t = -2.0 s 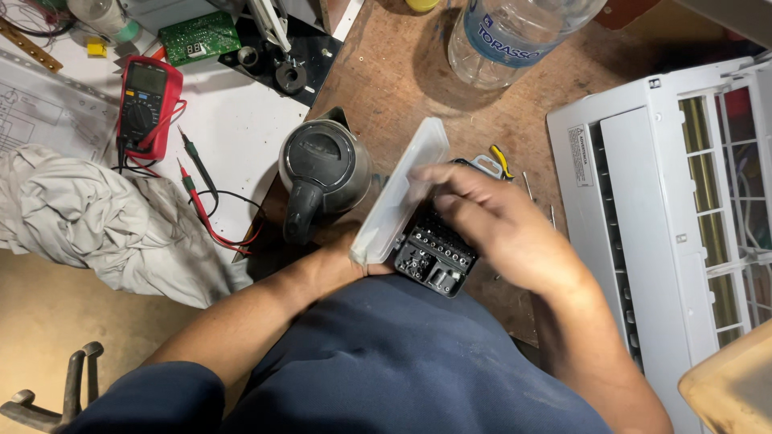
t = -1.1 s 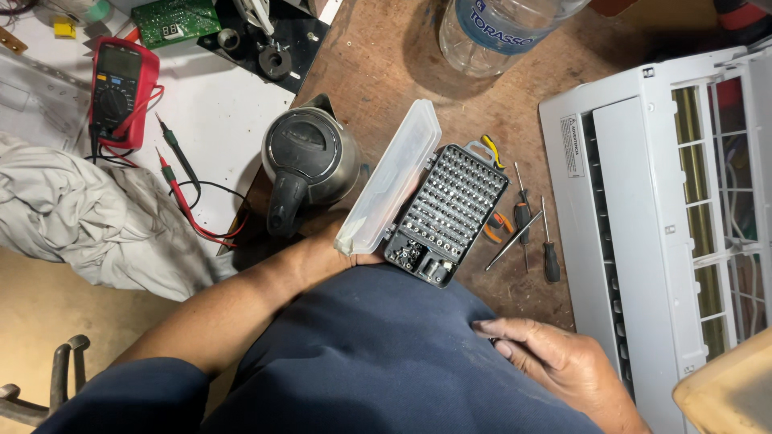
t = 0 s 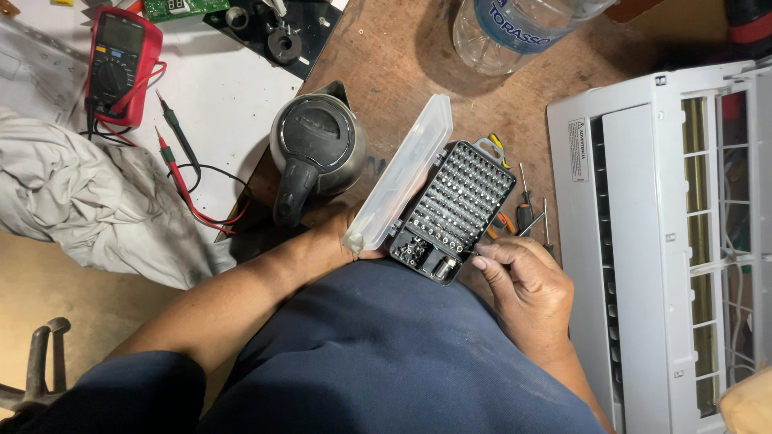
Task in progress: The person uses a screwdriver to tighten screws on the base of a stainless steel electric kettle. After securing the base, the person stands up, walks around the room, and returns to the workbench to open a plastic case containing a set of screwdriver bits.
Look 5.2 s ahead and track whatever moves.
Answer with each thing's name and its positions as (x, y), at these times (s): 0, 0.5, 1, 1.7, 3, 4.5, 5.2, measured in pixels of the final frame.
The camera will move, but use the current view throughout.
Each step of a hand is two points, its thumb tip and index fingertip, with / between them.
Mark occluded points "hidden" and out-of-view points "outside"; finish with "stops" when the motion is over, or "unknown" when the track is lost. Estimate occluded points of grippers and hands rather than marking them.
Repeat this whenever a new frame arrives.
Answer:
screwdriver bit case with clear lid: (437, 203) (432, 201) (433, 202) (418, 203) (410, 193) (431, 180) (422, 177)
orange-handled long-nose pliers: (502, 223) (502, 223) (502, 223) (502, 223) (489, 207) (482, 254) (483, 252)
left hand: (405, 200)/(420, 205) (394, 196)/(409, 204) (377, 205)/(392, 214) (397, 206)/(412, 218) (402, 214)/(425, 232) (390, 161)/(454, 171) (389, 151)/(452, 159)
right hand: (474, 262)/(481, 256) (459, 264)/(468, 261) (474, 258)/(481, 258) (454, 257)/(468, 256) (487, 236)/(507, 223) (500, 290)/(482, 299) (504, 288)/(493, 309)

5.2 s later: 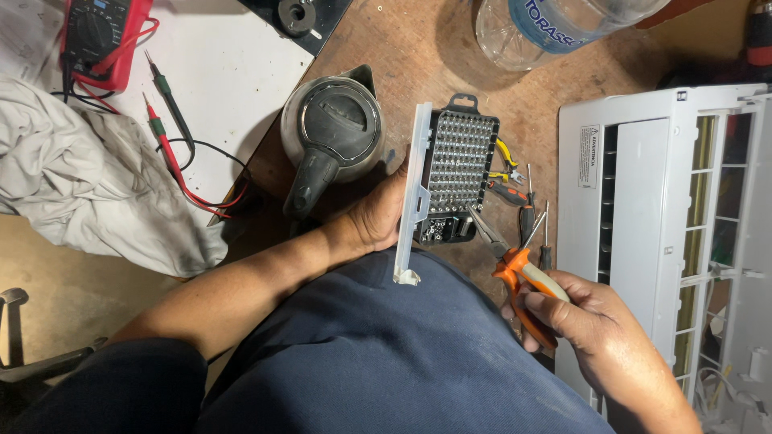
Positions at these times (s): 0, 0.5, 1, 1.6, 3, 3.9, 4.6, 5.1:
screwdriver bit case with clear lid: (449, 178) (459, 191) (461, 192) (449, 195) (437, 191) (439, 196) stops
orange-handled long-nose pliers: (515, 265) (522, 260) (525, 258) (578, 243) (500, 219) stops
thin metal pry tool: hidden hidden hidden hidden (572, 240) (582, 210) (569, 217) (559, 251)
left hand: (419, 150)/(479, 162) (429, 164)/(481, 188) (432, 164)/(486, 186) (426, 188)/(447, 201) (364, 218)/(380, 220) (383, 198)/(398, 204) (386, 198)/(400, 206) (379, 197)/(393, 206)
right hand: (529, 302)/(514, 320) (545, 313)/(541, 285) (549, 308)/(567, 303) (580, 279)/(568, 273) (548, 246)/(548, 251) (528, 204)/(525, 207) (520, 204)/(518, 207) (507, 234)/(515, 233)

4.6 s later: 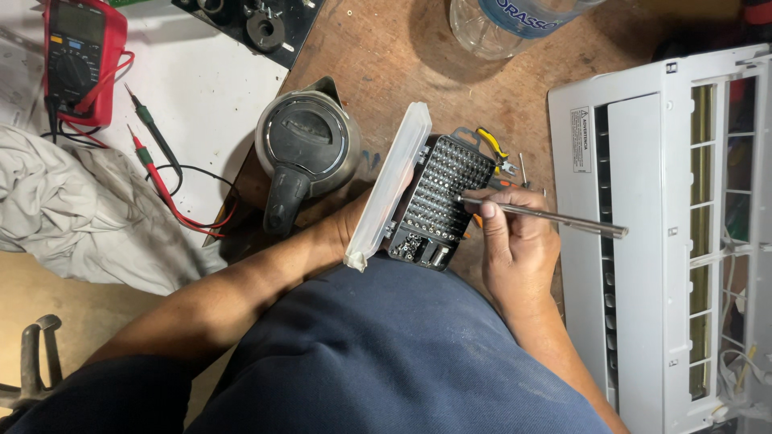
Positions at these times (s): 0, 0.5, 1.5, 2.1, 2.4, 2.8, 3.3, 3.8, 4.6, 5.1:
thin metal pry tool: (543, 215) (534, 251) (531, 245) (507, 258) (541, 221) (550, 283) (480, 272) hidden hidden hidden
left hand: (371, 205)/(386, 211) (365, 204)/(380, 212) (368, 203)/(383, 215) (377, 199)/(392, 213) (401, 190)/(417, 208) (406, 188)/(423, 208) (412, 185)/(435, 206) (415, 183)/(451, 227) (388, 195)/(414, 202) (398, 197)/(417, 192)
right hand: (491, 205)/(490, 208) (480, 237)/(488, 236) (473, 241)/(478, 236) (454, 243)/(464, 237) (497, 228)/(494, 228) (495, 281)/(480, 270) (483, 295)/(487, 287) (451, 262)/(439, 265) (442, 261)/(441, 267) (404, 269)/(401, 250)

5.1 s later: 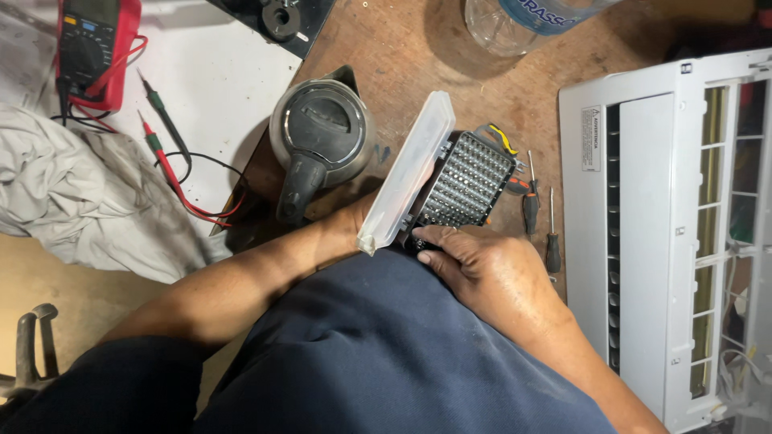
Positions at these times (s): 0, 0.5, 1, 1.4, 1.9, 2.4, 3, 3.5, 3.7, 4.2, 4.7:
screwdriver bit case with clear lid: (446, 187) (435, 187) (433, 196) (441, 196) (440, 190) (446, 184) (449, 185) (449, 183) (444, 186) (441, 188) (453, 211)
thin metal pry tool: hidden (523, 262) (509, 218) (496, 207) (498, 207) hidden hidden hidden (537, 251) (486, 261) (492, 241)
left hand: (409, 190)/(428, 186) (404, 201)/(418, 207) (383, 196)/(401, 198) (379, 205)/(402, 202) (392, 198)/(422, 189) (433, 172)/(463, 184) (398, 167)/(425, 172) (382, 171)/(406, 172) (386, 173)/(408, 173) (442, 189)/(462, 185) (449, 208)/(465, 197)
right hand: (420, 259)/(417, 241) (534, 233)/(518, 225) (508, 229)/(504, 211) (504, 218)/(502, 211) (503, 221)/(502, 208) (481, 249)/(467, 227) (454, 249)/(446, 253) (450, 249)/(456, 248) (523, 226)/(511, 217) (490, 256)/(477, 246) (502, 224)/(476, 212)

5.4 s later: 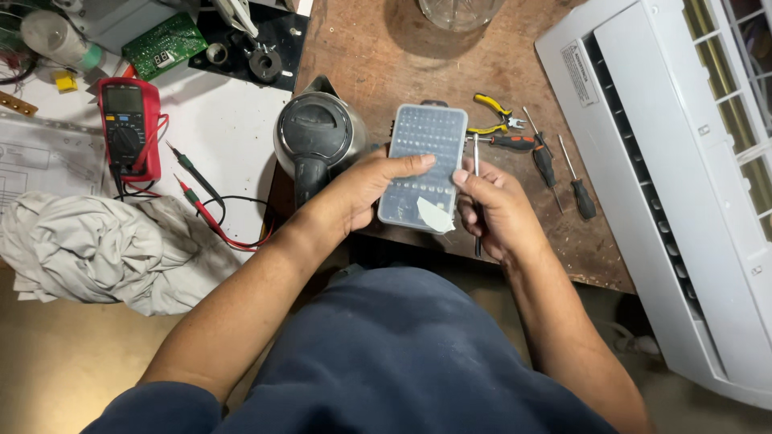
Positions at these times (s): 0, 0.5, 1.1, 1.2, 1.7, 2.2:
screwdriver bit case with clear lid: (423, 166) (410, 209) (402, 201) (406, 198) (406, 181) (392, 174)
thin metal pry tool: (476, 195) (466, 231) (453, 269) (452, 276) (519, 213) (516, 179)
left hand: (442, 172)/(435, 166) (430, 217)/(419, 197) (424, 197)/(407, 189) (430, 199)/(402, 186) (419, 184)/(384, 161) (402, 203)/(361, 173)
right hand: (454, 183)/(450, 180) (445, 220)/(437, 200) (451, 257)/(437, 249) (450, 271)/(437, 266) (515, 233)/(522, 217) (523, 214)/(523, 192)

